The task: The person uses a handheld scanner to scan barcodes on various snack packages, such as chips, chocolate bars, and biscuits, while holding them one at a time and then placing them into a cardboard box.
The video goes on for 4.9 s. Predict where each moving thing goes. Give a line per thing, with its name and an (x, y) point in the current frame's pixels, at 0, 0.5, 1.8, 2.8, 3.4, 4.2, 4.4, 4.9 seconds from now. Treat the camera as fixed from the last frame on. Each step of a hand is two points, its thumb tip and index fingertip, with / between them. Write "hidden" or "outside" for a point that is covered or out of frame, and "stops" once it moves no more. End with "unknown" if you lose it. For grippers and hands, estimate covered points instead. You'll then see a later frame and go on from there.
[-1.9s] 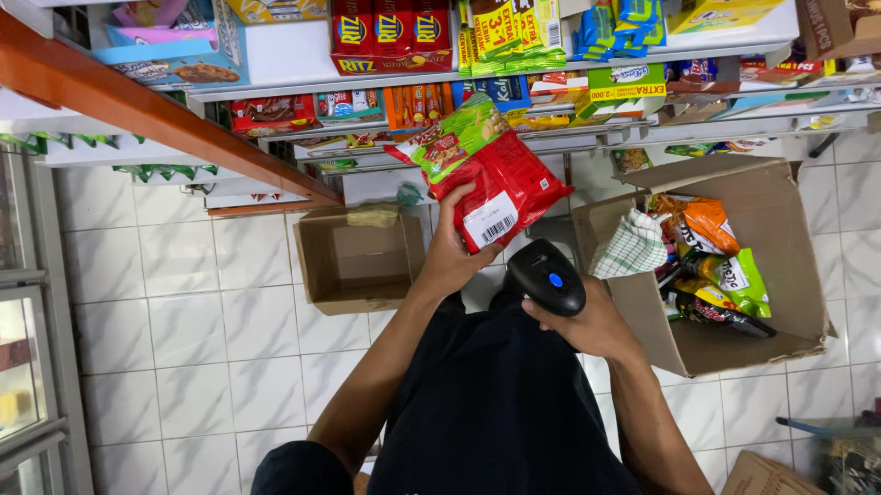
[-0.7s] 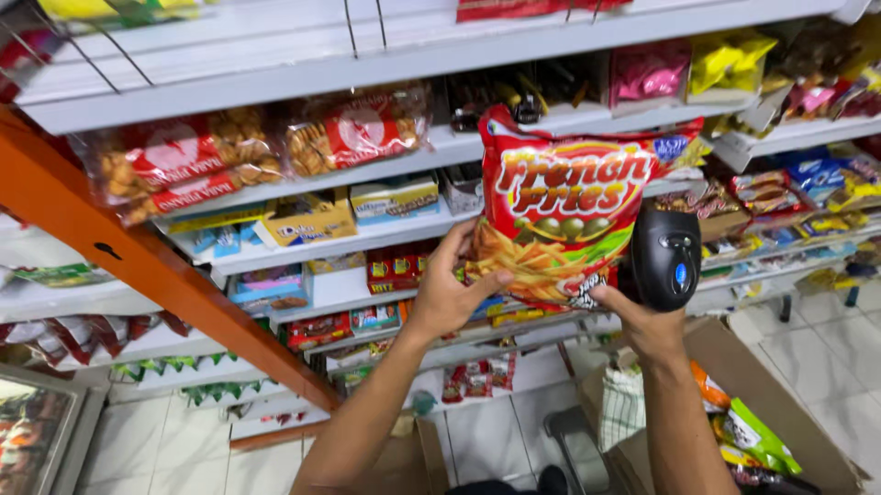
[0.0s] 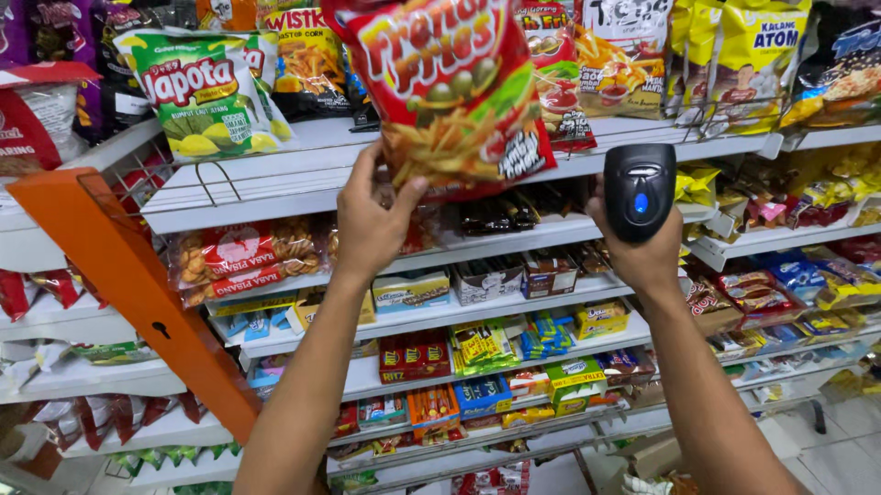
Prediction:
black handheld barcode scanner: (639, 190) (564, 170) (592, 127) outside outside outside outside outside
red French Fries snack bag: (443, 89) (554, 9) (566, 50) hidden hidden hidden hidden hidden
brown chocolate bar: hidden hidden hidden hidden hidden outside outside (644, 478)
left hand: (423, 178)/(400, 138) (517, 75)/(488, 39) (511, 108)/(474, 81) outside outside outside outside (635, 494)/(636, 491)
right hand: (589, 208)/(604, 193) (574, 203)/(568, 147) (571, 156)/(588, 110) outside outside outside outside outside

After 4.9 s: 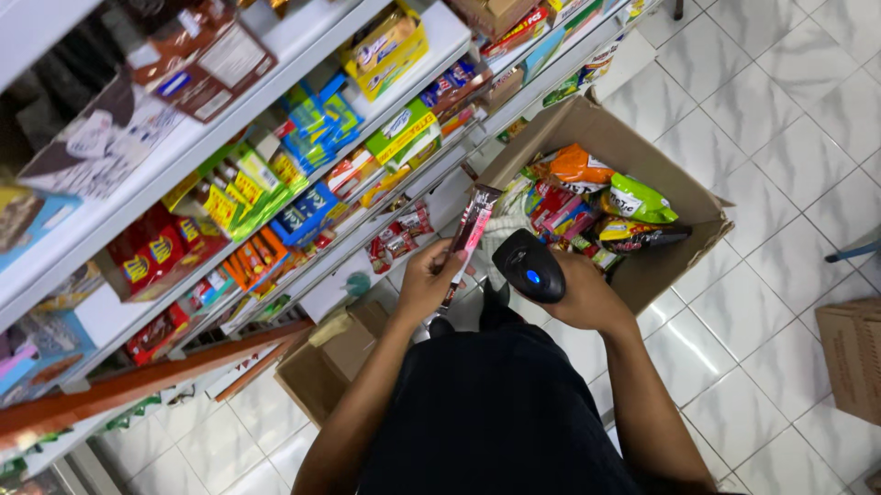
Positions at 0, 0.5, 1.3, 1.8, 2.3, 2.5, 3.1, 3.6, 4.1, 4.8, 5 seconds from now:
black handheld barcode scanner: (530, 267) (513, 261) (267, 226) outside (5, 60) (98, 53) (573, 237) (579, 245) (602, 241) (637, 236) (678, 217)
brown chocolate bar: (468, 237) (425, 263) (111, 228) outside outside outside hidden hidden hidden hidden hidden
yellow and black Twistko bag: (639, 235) (639, 235) (639, 235) (639, 235) (639, 235) (639, 235) (639, 235) (639, 235) (639, 235) (588, 217) (596, 193)
left hand: (464, 253)/(470, 243) (427, 285)/(437, 271) (94, 348)/(30, 343) outside outside outside (509, 253)/(521, 236) (536, 273)/(534, 263) (531, 269)/(532, 258) (575, 266)/(583, 202) (563, 232)/(567, 188)
right hand: (526, 293)/(527, 269) (492, 288)/(500, 271) (240, 278)/(242, 244) outside outside (55, 114)/(51, 66) (543, 244)/(547, 241) (570, 241)/(565, 243) (590, 238)/(583, 237) (620, 247)/(611, 237) (658, 229)/(639, 211)

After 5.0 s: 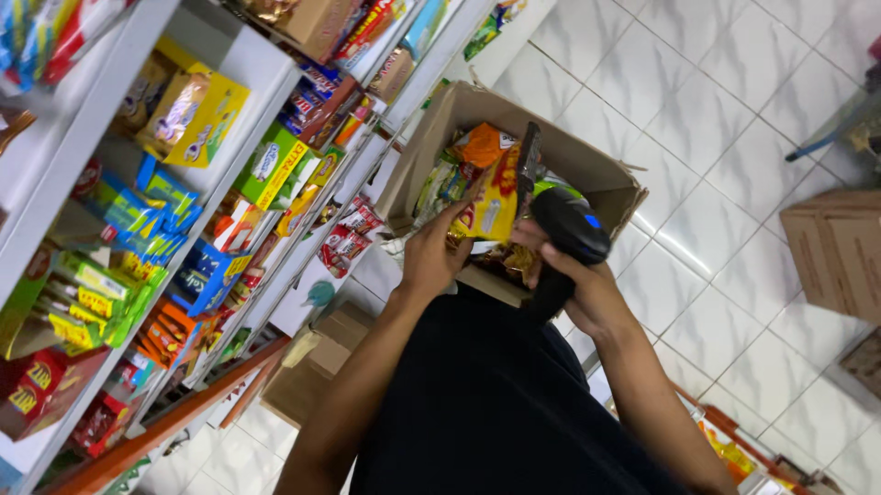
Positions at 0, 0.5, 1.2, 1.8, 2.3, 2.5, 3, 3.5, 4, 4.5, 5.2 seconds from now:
black handheld barcode scanner: (569, 231) (517, 224) (413, 247) (352, 340) (302, 357) (310, 408) (373, 339) (401, 327) (434, 221) (448, 230) (381, 245)
yellow and black Twistko bag: (498, 197) (432, 239) (344, 298) (332, 289) (306, 338) (267, 361) (310, 326) (317, 306) (342, 255) (357, 253) (310, 272)
white and green checked cloth: (396, 247) (394, 255) (390, 263) (371, 314) (308, 347) (301, 386) (324, 361) (365, 392) (415, 199) (403, 219) (367, 297)
left hand: (472, 243)/(463, 199) (398, 257)/(377, 221) (353, 317)/(326, 300) (348, 349)/(291, 308) (323, 397)/(284, 354) (283, 400)/(233, 373) (300, 376)/(325, 350) (306, 342)/(338, 319) (330, 291)/(338, 274) (348, 284)/(349, 267) (317, 306)/(311, 286)
right hand: (546, 250)/(529, 227) (490, 256)/(497, 220) (425, 274)/(420, 245) (363, 365)/(348, 335) (306, 386)/(300, 356) (323, 425)/(303, 395) (346, 377)/(356, 327) (388, 366)/(396, 331) (439, 248)/(433, 226) (448, 249)/(442, 230) (358, 282)/(364, 269)

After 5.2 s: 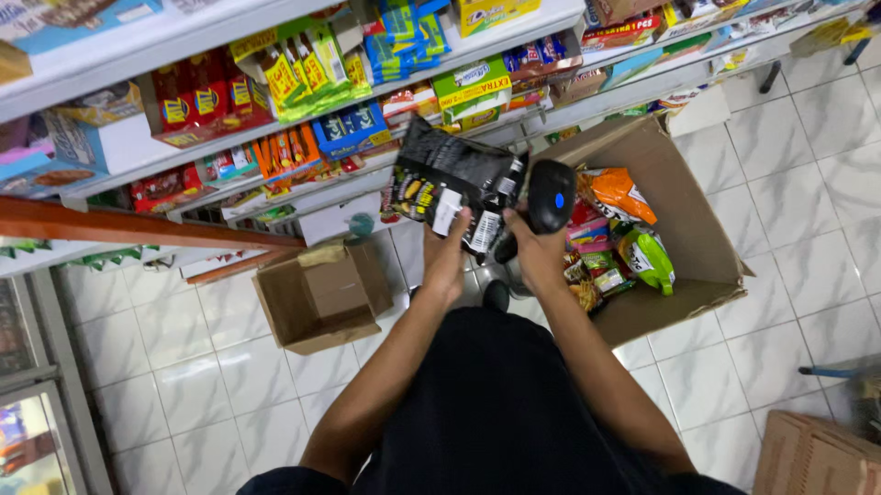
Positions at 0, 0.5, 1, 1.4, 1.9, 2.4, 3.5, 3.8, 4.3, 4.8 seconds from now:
black handheld barcode scanner: (549, 197) (460, 188) (447, 202) (418, 206) (394, 270) (422, 224) (274, 82) outside hidden hidden
yellow and black Twistko bag: (457, 186) (420, 236) (398, 260) (400, 254) (356, 234) (345, 243) (135, 149) outside hidden hidden
white and green checked cloth: (531, 218) (522, 233) stops
left hand: (465, 211)/(449, 197) (409, 238)/(372, 187) (381, 233)/(367, 226) (390, 251)/(384, 242) (326, 233)/(330, 244) (328, 260)/(326, 250) (114, 247)/(66, 195) outside unknown
right hand: (506, 215)/(518, 207) (448, 238)/(448, 214) (441, 251)/(443, 229) (419, 244)/(411, 214) (393, 303)/(408, 287) (403, 236)/(409, 227) (229, 158)/(222, 83) (70, 63)/outside unknown

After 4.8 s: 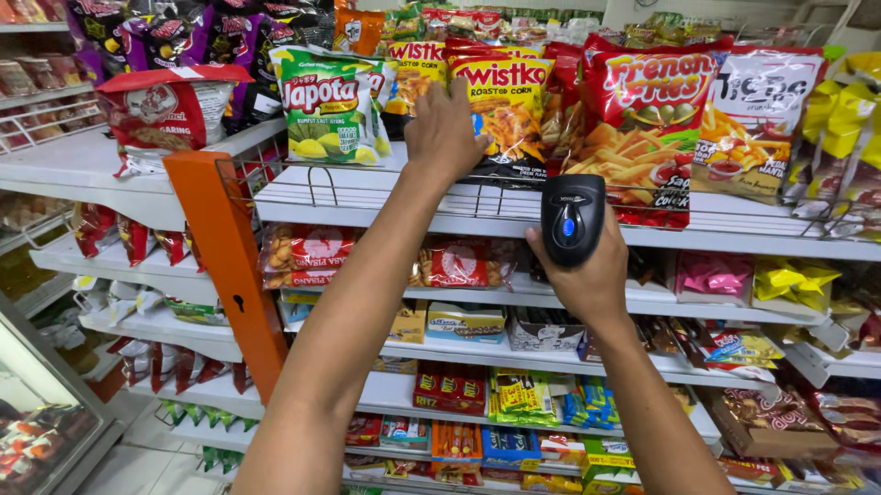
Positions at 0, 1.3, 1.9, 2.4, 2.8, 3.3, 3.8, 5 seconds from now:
black handheld barcode scanner: (571, 219) (755, 325) outside outside outside outside outside outside
yellow and black Twistko bag: (501, 117) (503, 162) stops
left hand: (490, 139)/(458, 95) (675, 340)/(679, 330) outside outside outside outside outside outside
right hand: (526, 231)/(561, 206) (691, 326)/(709, 304) outside outside outside outside outside outside

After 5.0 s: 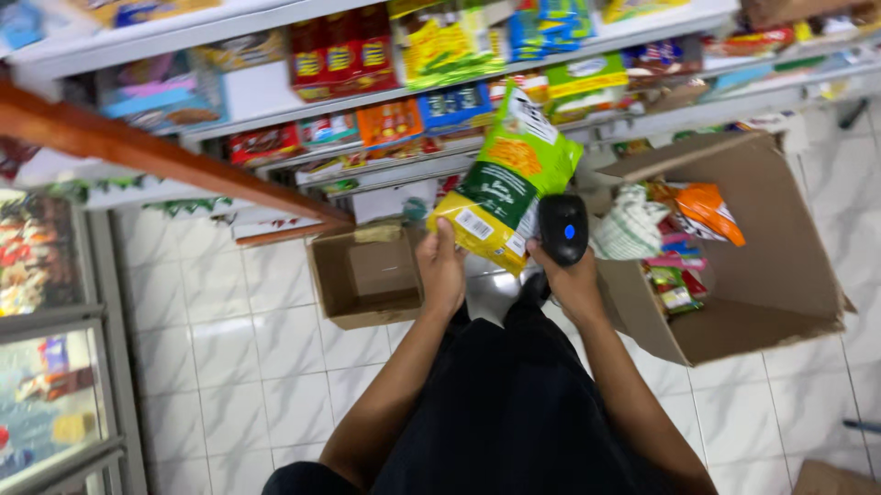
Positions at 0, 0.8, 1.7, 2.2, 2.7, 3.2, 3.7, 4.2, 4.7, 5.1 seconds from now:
black handheld barcode scanner: (562, 228) (478, 297) (532, 200) (493, 145) (498, 82) outside hidden hidden hidden outside
green Tic Tic snack bag: (507, 179) (432, 252) (451, 219) (383, 198) (291, 101) outside hidden hidden hidden hidden
left hand: (442, 223)/(462, 216) (410, 233)/(419, 237) (406, 249)/(375, 204) (346, 224)/(348, 191) (241, 160)/(258, 137) (436, 67)/outside unknown
right hand: (527, 247)/(537, 237) (486, 334)/(486, 298) (480, 235)/(494, 193) (442, 195)/(460, 154) (425, 150)/(444, 81) (692, 21)/outside unknown

